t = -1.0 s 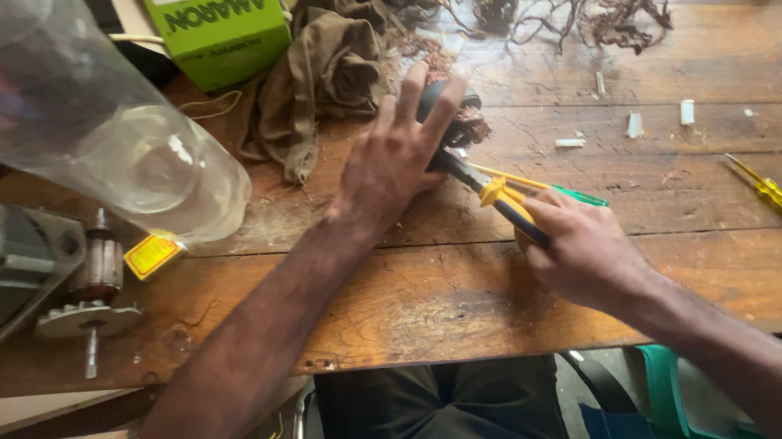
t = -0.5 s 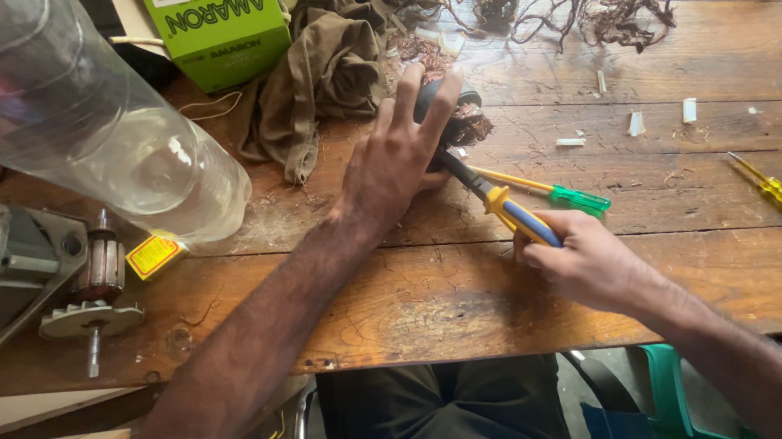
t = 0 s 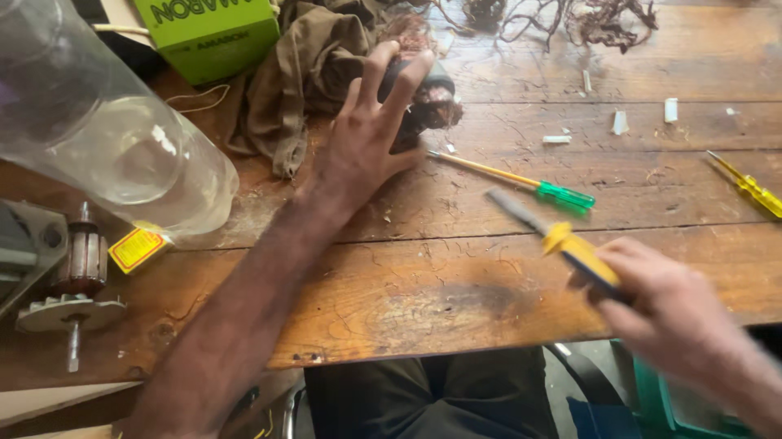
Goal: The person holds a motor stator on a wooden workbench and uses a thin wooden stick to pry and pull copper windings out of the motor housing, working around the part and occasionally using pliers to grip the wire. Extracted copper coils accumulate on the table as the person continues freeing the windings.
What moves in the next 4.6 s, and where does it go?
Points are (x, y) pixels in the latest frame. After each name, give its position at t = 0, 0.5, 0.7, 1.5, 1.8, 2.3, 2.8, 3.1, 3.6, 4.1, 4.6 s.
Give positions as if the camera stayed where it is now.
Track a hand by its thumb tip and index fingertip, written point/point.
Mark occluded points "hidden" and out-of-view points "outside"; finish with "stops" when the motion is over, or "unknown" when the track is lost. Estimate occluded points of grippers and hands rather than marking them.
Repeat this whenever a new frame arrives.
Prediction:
dark motor stator with copper windings: (422, 98) (415, 107) (414, 105) (482, 103) (482, 103) (457, 122) (435, 130) (408, 114) (403, 127) (405, 107) (398, 116)
yellow-handled pliers: (560, 238) (646, 180) (653, 182) stops
green-handled screwdriver with yellow shaft: (523, 180) (523, 180) (523, 180) (523, 180) (523, 180) (523, 180) (523, 180) (509, 146) (563, 121) (661, 11) (539, 195)
left hand: (427, 151)/(429, 61) (415, 157)/(412, 66) (416, 158)/(413, 63) (435, 154)/(441, 100) (443, 150)/(444, 88) (448, 159)/(432, 77) (436, 149)/(429, 84) (422, 121)/(402, 78) (410, 146)/(372, 89) (417, 158)/(395, 56) (394, 171)/(400, 65)
right hand: (598, 295)/(589, 288) (630, 220)/(658, 192) (575, 215)/(585, 175) (541, 195)/(545, 175) (523, 137)/(551, 88) (478, 107)/(482, 71) (486, 163)/(506, 157) (493, 173)/(491, 170) (515, 111)/(504, 102) (562, 79)/(558, 87) (449, 205)/(446, 200)

